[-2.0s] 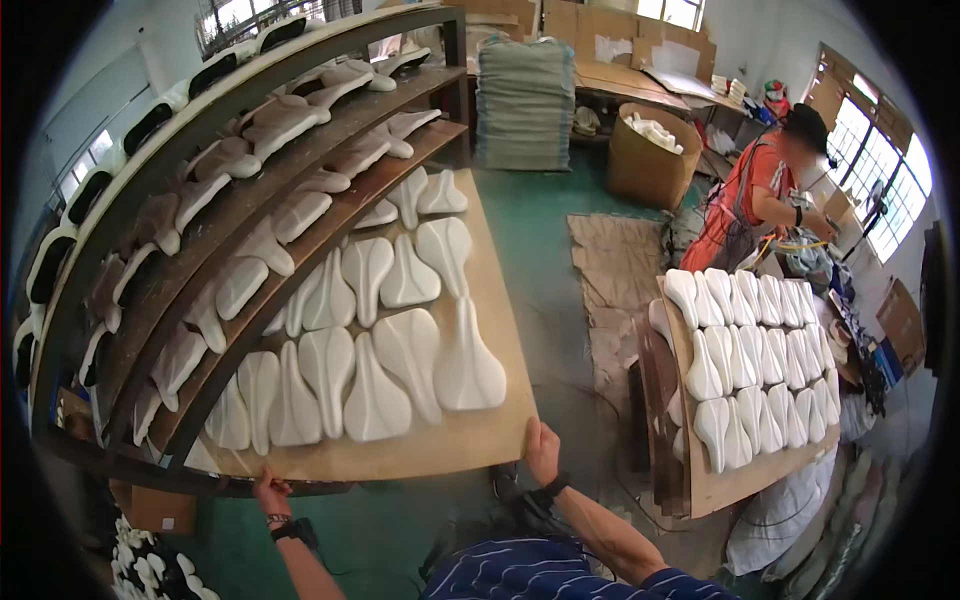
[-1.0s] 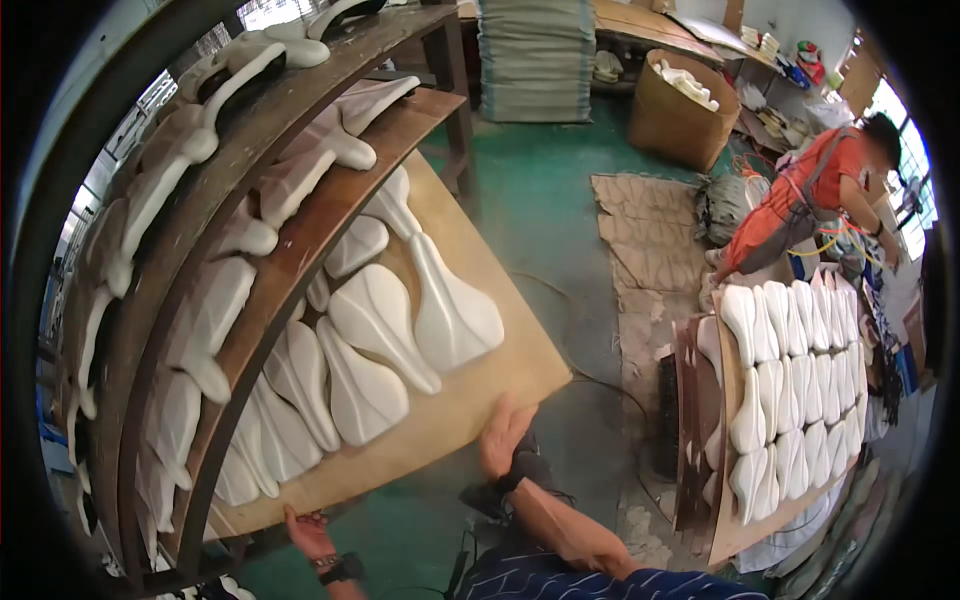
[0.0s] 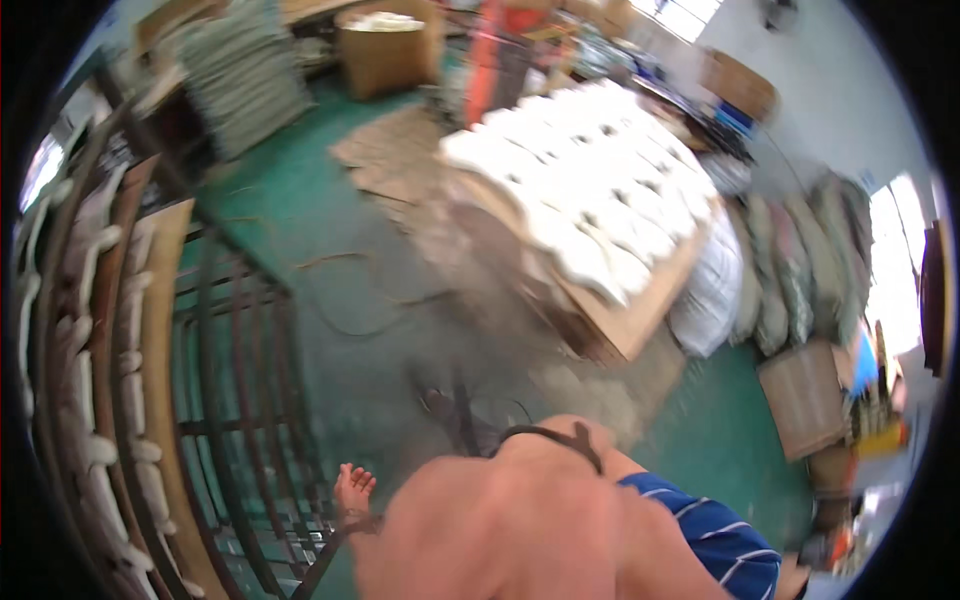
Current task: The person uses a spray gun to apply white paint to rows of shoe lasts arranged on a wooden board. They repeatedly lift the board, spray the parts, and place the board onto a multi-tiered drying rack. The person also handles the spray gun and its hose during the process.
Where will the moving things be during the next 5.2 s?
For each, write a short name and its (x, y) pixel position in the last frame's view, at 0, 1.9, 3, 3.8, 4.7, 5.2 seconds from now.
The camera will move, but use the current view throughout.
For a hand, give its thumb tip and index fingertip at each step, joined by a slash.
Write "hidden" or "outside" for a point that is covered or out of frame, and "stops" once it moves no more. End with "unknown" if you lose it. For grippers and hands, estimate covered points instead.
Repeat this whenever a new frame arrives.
metal spray gun with green nozzle: hidden hidden (715, 245) (799, 274) (860, 237) (822, 314)
yellow spray gun hose: hidden (837, 247) (723, 277) hidden (762, 297) (732, 347)
left hand: (340, 467)/(352, 464) (847, 232)/(845, 230) (723, 397)/(717, 404) (768, 300)/(758, 281) (665, 381)/(655, 380) (657, 402)/(646, 406)
right hand: outside (727, 418)/(721, 419) (723, 254)/(725, 258) (799, 282)/(797, 272) (864, 264)/(852, 224) (828, 320)/(814, 307)

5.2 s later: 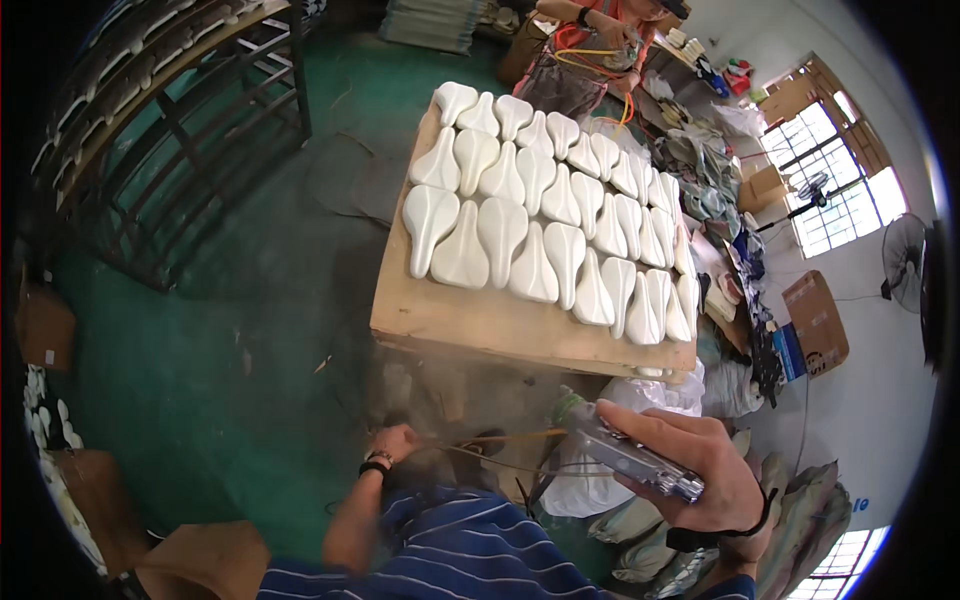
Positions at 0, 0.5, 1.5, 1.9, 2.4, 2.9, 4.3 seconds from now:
metal spray gun with green nozzle: (630, 450) (611, 413) (659, 387) (678, 372) (708, 381) (722, 373) (752, 373)
yellow spray gun hose: (502, 438) (492, 401) (527, 419) (538, 422) (574, 423) (624, 438) (665, 415)
left hand: (415, 446)/(404, 440) (430, 426)/(421, 421) (446, 440)/(439, 433) (451, 444)/(442, 436) (478, 445)/(467, 437) (536, 474)/(521, 468) (587, 444)/(577, 435)
right hand: (648, 491)/(604, 398) (643, 445)/(594, 350) (675, 414)/(651, 340) (681, 412)/(667, 338) (708, 403)/(703, 347) (726, 376)/(722, 333) (754, 386)/(750, 353)

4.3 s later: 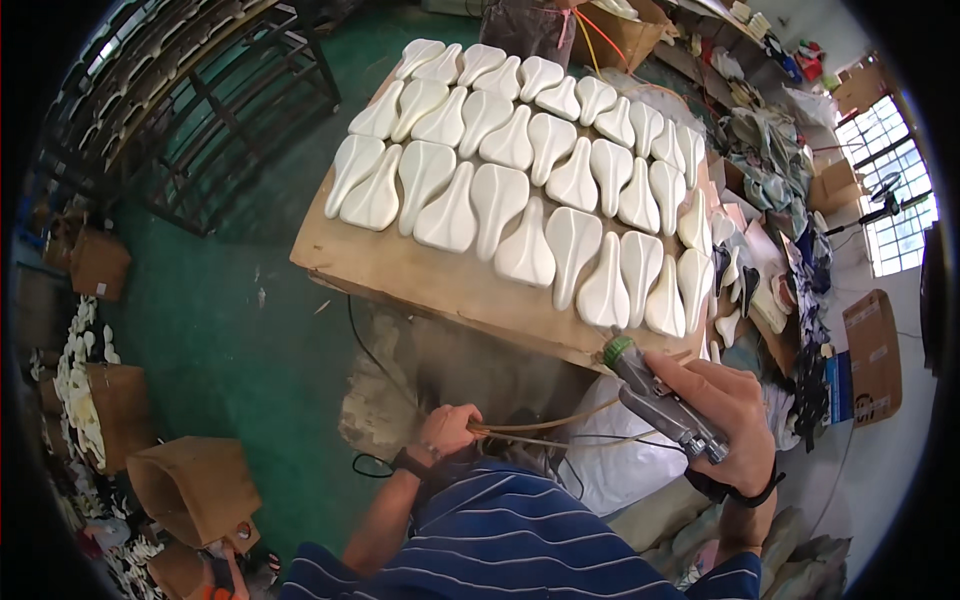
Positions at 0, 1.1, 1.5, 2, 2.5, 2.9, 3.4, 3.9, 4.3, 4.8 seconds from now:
metal spray gun with green nozzle: (663, 402) (760, 404) (762, 406) (761, 432) (773, 437) (784, 432) (784, 460) (795, 455) (785, 479) (801, 439)
yellow spray gun hose: (547, 424) (634, 460) (649, 445) (654, 437) (670, 458) (671, 448) (679, 456) (685, 463) (686, 465) (700, 467)
left hand: (482, 432)/(477, 418) (548, 482)/(539, 467) (573, 461)/(564, 447) (585, 449)/(573, 438) (594, 465)/(584, 451) (593, 464)/(582, 451) (604, 466)/(593, 452) (602, 467)/(591, 454) (605, 473)/(595, 459) (612, 472)/(602, 460)
right hand: (672, 430)/(653, 359) (753, 427)/(760, 374) (763, 431)/(761, 372) (761, 451)/(760, 398) (771, 451)/(774, 404) (780, 446)/(788, 398) (788, 473)/(790, 428) (785, 477)/(798, 429) (784, 489)/(793, 449) (795, 460)/(809, 415)

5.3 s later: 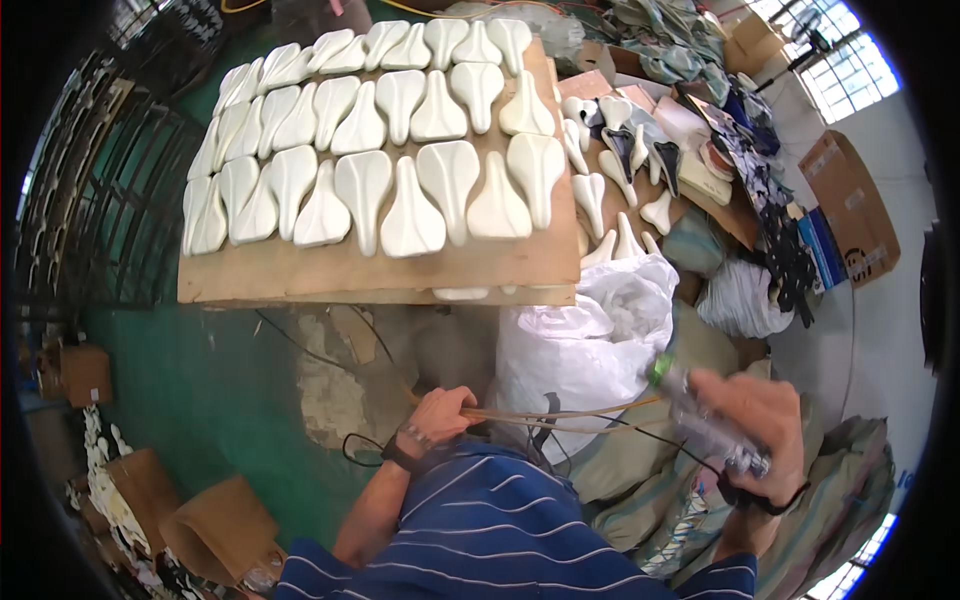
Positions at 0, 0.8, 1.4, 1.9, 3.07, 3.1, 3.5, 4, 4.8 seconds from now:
wooden board of white saddle-shaped parts: (367, 162) (367, 162) (367, 162) (367, 162) (367, 162) (367, 162) (367, 162) (391, 155) (293, 170)
metal spray gun with green nozzle: (705, 417) (722, 403) (748, 374) (768, 399) (677, 469) (678, 460) (637, 370) (614, 343) hidden
yellow spray gun hose: (552, 415) (562, 403) (577, 415) (587, 419) (526, 447) (523, 444) (484, 425) (477, 342) hidden
left hand: (482, 419)/(470, 403) (484, 421)/(473, 409) (484, 416)/(475, 402) (488, 424)/(478, 411) (433, 422)/(428, 405) (429, 418)/(425, 401) (375, 378)/(373, 359) (421, 343)/(422, 318) (262, 302)/(275, 306)
right hand: (708, 441)/(701, 374) (721, 433)/(713, 361) (741, 407)/(742, 334) (755, 427)/(762, 357) (666, 483)/(685, 432) (662, 476)/(681, 428) (633, 381)/(634, 390) (564, 266)/(573, 266) (523, 237)/(526, 266)

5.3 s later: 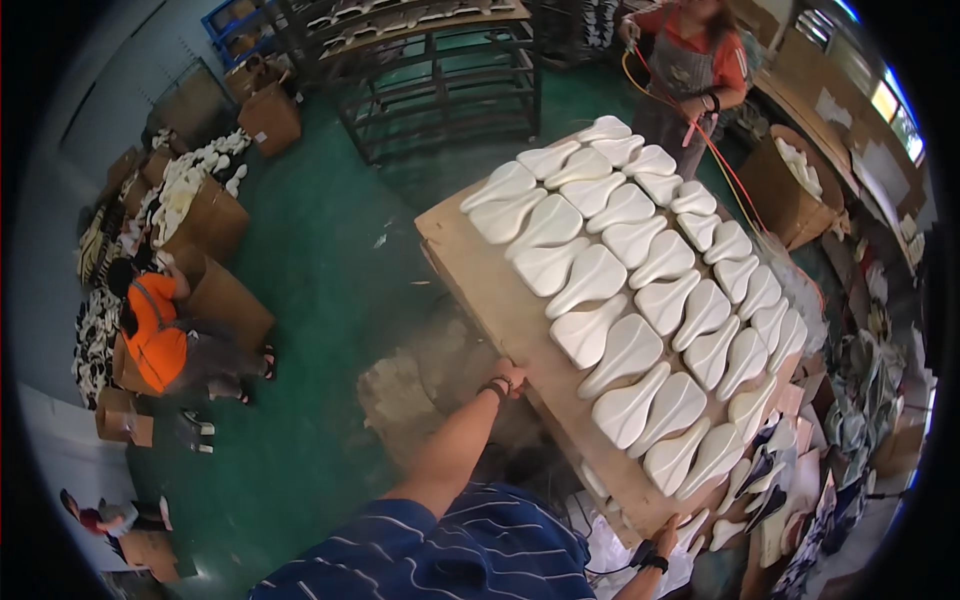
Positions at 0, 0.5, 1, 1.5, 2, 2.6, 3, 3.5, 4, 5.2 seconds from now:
wooden board of white saddle-shaped parts: (630, 307) (585, 297) (529, 257) (532, 267) (526, 256) (521, 257) (480, 230) (454, 224) (447, 192) (493, 139)
left hand: (534, 363)/(523, 373) (508, 343)/(496, 358) (466, 328)/(475, 337) (459, 333)/(471, 338) (437, 318)/(446, 322) (416, 315)/(425, 317) (398, 292)/(410, 299) (353, 259)/(359, 263) (326, 225)/(331, 229) (375, 196)/(380, 207)
right hand: (680, 512)/(665, 527) (654, 483)/(644, 498) (662, 504)/(660, 520) (687, 541)/(687, 551) (670, 505)/(649, 521) (629, 512)/(624, 521) (591, 540)/(610, 526) (552, 415)/(539, 430) (476, 329)/(472, 350) (583, 181)/(575, 183)

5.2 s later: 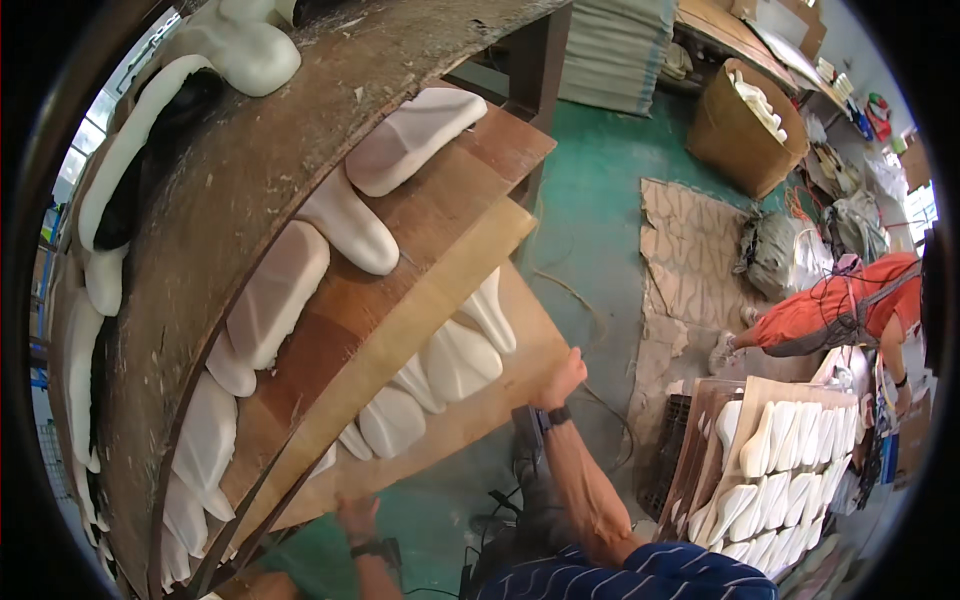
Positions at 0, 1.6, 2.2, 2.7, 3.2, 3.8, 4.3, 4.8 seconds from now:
wooden board of white saddle-shaped parts: (427, 382) (282, 417) stops
metal spray gun with green nozzle: hidden hidden (741, 593) (741, 593) (741, 593) (737, 591) outside hidden
yellow spray gun hose: hidden hidden (721, 583) (721, 583) (721, 583) (712, 575) outside outside
left hand: (338, 494)/(348, 487) (349, 444)/(346, 444) (461, 566)/(459, 566) unknown
right hand: (574, 347)/(562, 351) outside outside outside outside (723, 593)/(721, 596) outside unknown

